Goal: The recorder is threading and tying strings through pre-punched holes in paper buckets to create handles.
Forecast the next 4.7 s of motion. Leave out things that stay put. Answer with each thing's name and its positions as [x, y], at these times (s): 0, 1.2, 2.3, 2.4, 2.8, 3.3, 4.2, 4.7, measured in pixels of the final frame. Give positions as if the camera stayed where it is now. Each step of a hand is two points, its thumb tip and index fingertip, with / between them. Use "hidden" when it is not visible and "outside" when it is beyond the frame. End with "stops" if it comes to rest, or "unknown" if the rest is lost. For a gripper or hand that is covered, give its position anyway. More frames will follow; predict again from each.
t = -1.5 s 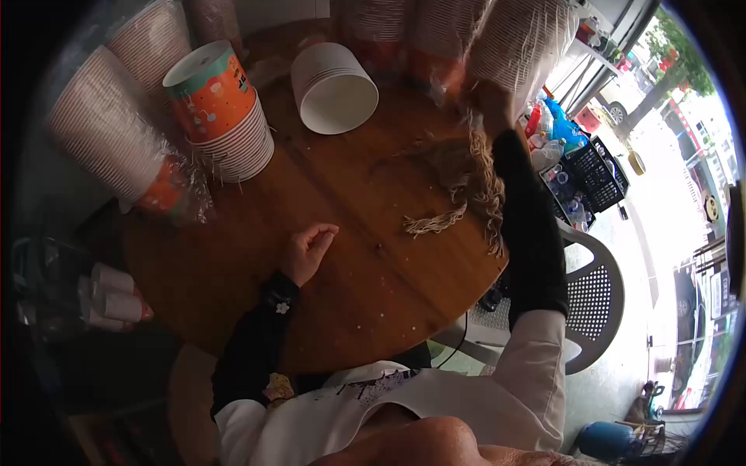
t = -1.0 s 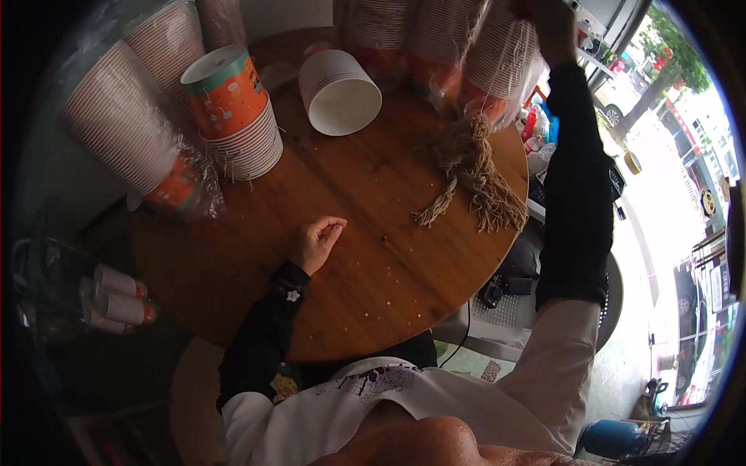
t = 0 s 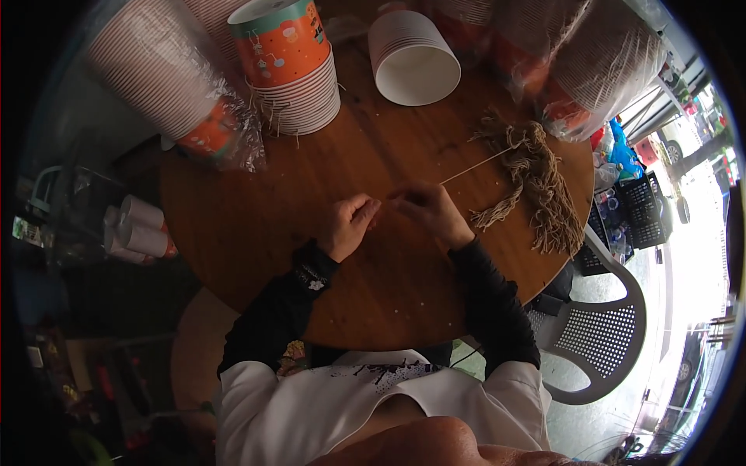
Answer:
orange paper bucket: [417, 71] [417, 71] [410, 72] [412, 74] [408, 118] [366, 148] [373, 146] [364, 165]
piece of twine: [463, 172] [473, 173] [466, 141] [465, 142] [477, 139] [447, 157] [452, 157] [464, 163]
left hand: [378, 200]/[378, 214] [382, 190]/[380, 185] [380, 52]/[380, 46] [379, 59]/[379, 52] [352, 112]/[350, 102] [332, 181]/[322, 179] [322, 168]/[311, 157] [312, 159]/[301, 150]
right hand: [397, 199]/[397, 195] [407, 196]/[404, 191] [462, 146]/[460, 149] [466, 144]/[464, 147] [485, 144]/[480, 148] [442, 159]/[438, 164] [461, 160]/[453, 163] [457, 161]/[450, 165]

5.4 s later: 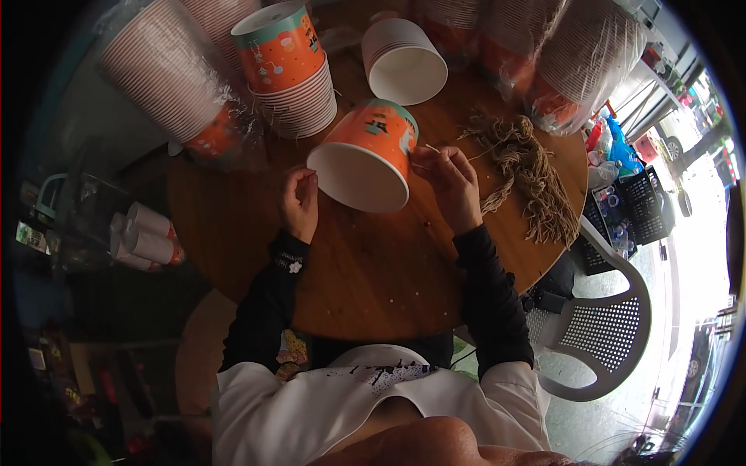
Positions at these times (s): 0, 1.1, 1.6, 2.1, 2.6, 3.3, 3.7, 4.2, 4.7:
orange paper bucket: [365, 157] [347, 135] [347, 135] [347, 135] [368, 137] [383, 136] stops
piece of twine: [449, 155] [450, 161] [448, 169] [443, 169] [475, 160] [459, 167] stops
left hand: [320, 178]/[314, 168] [374, 177]/[382, 194] [380, 188]/[374, 192] [380, 191]/[378, 189] [395, 165]/[384, 150] [395, 188]/[387, 164] [397, 189]/[388, 163] [394, 194]/[390, 168] [385, 185]/[390, 179]
right hand: [448, 153]/[440, 156] [403, 185]/[402, 188] [393, 196]/[394, 192] [394, 196]/[394, 189] [441, 155]/[436, 154] [404, 180]/[405, 178] stops

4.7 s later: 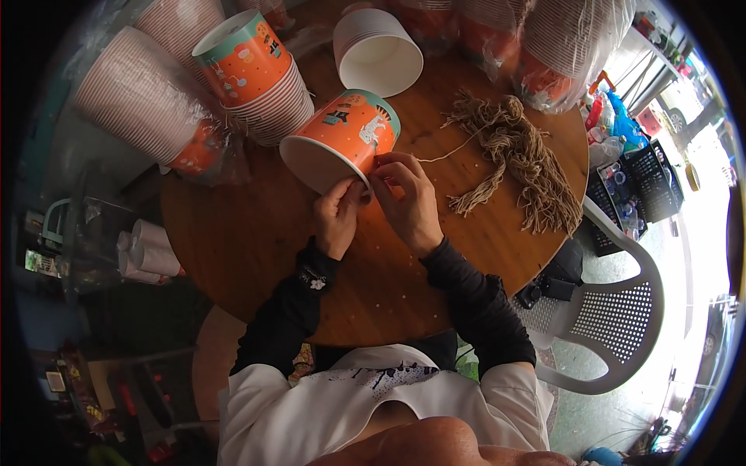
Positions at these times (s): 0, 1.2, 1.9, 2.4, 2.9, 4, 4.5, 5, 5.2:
orange paper bucket: [342, 140] [304, 168] [327, 179] [308, 160] [329, 165] [378, 168] [372, 167] [368, 162] [360, 169]
piece of twine: [436, 158] [425, 158] [443, 163] [389, 217] [372, 239] [426, 214] [427, 223] [423, 202] [410, 212]
bundle of twine strings: [521, 155] [521, 155] [521, 155] [548, 176] stops
left hand: [361, 185]/[367, 179] [363, 184]/[368, 178] [375, 188]/[377, 189] [335, 188]/[338, 186] [351, 190]/[355, 187] [419, 206]/[422, 203] [408, 187]/[413, 193] [394, 182]/[398, 187] [393, 177]/[403, 178]
right hand: [378, 180]/[382, 172] [373, 195]/[371, 176] [417, 195]/[410, 180] [488, 142]/[484, 132] [383, 228]/[381, 216] [434, 201]/[432, 193] [429, 200]/[431, 189] [447, 189]/[450, 184] [428, 203]/[429, 199]

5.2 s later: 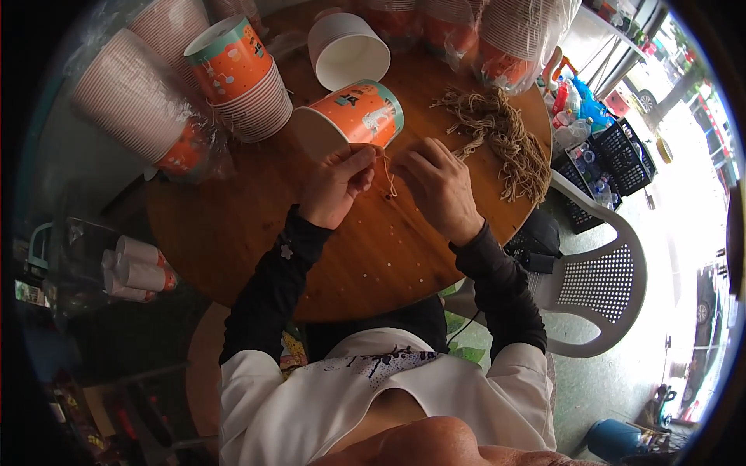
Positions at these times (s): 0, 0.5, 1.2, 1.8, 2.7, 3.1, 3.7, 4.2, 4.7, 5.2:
piece of twine: [389, 178] [393, 192] [391, 183] [392, 192] [390, 187] [389, 193] [393, 197] [390, 202] [386, 201] [389, 196]
left hand: [372, 150]/[381, 151] [377, 163]/[385, 162] [382, 164]/[386, 161] [375, 162]/[382, 163] [383, 171]/[383, 169] [374, 167]/[374, 165] [369, 168]/[369, 166] [366, 164]/[367, 163] [369, 165]/[369, 163] [373, 173]/[376, 166]
right hand: [405, 168]/[405, 164] [390, 166]/[388, 159] [398, 170]/[398, 164] [396, 170]/[396, 165] [396, 170]/[399, 164] [393, 166]/[395, 158] [387, 164]/[377, 161] [378, 172]/[380, 169] [381, 176]/[383, 168] [386, 172]/[388, 165]

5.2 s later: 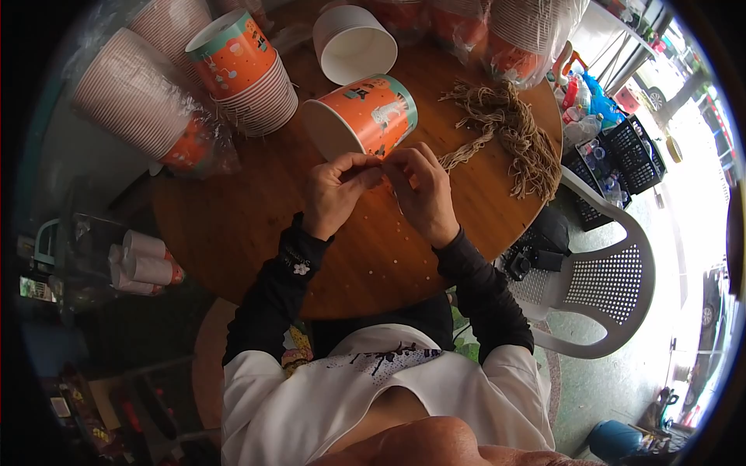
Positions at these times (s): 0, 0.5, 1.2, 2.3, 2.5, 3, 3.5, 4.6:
orange paper bucket: [360, 119] [366, 120] [365, 120] [361, 122] [362, 125] [356, 122] [384, 193] [347, 165]
piece of twine: [393, 192] [395, 194] [397, 196] [403, 203] [404, 200] [388, 188] [414, 83] [325, 65]
left hand: [377, 168]/[380, 161] [374, 166]/[382, 165] [375, 162]/[384, 161] [381, 180]/[376, 177] [380, 177]/[376, 173] [379, 177]/[384, 164] [352, 160]/[348, 159] [313, 126]/[314, 111]
right hand: [390, 167]/[392, 160] [392, 165]/[393, 158] [394, 169]/[396, 157] [416, 150]/[417, 151] [422, 148]/[420, 150] [389, 160]/[390, 146] [468, 21]/[459, 6] [346, 18]/[349, 12]

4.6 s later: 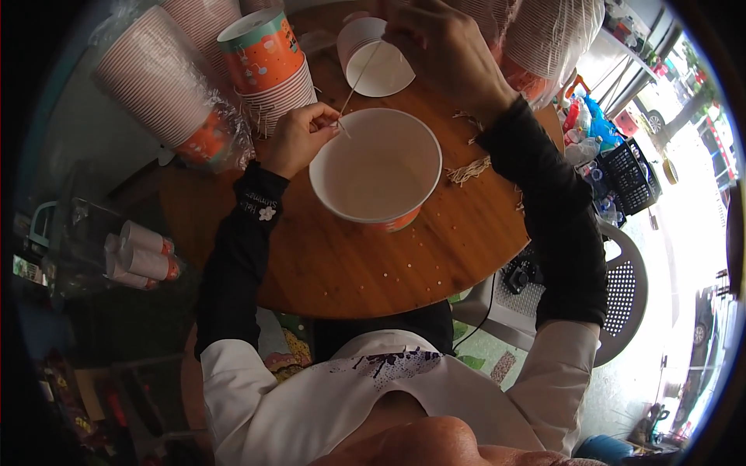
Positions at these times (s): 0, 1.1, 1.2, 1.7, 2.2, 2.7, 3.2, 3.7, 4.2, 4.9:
orange paper bucket: [375, 169] [361, 164] [361, 164] [361, 164] [361, 164] [361, 164] [361, 164] [365, 162] [377, 166] [374, 165]
piece of twine: [362, 73] [431, 158] [411, 172] [408, 177] [414, 179] [415, 184] [413, 183] [410, 174] [412, 167] [401, 187]
left hand: [338, 130]/[341, 116] [332, 144]/[337, 138] [359, 203]/[377, 202] [395, 236]/[413, 259] [404, 237]/[417, 253] [402, 230]/[390, 238] [397, 234]/[395, 228] [381, 200]/[386, 177] [375, 192]/[383, 178] [372, 203]/[390, 184]
right hand: [398, 34]/[401, 29] [467, 174]/[460, 190] [457, 179]/[449, 193] [451, 191]/[446, 201] [452, 197]/[446, 206] [413, 237]/[404, 231] [414, 238]/[414, 229] [453, 182]/[447, 185] [383, 236]/[390, 232] [388, 244]/[386, 236]

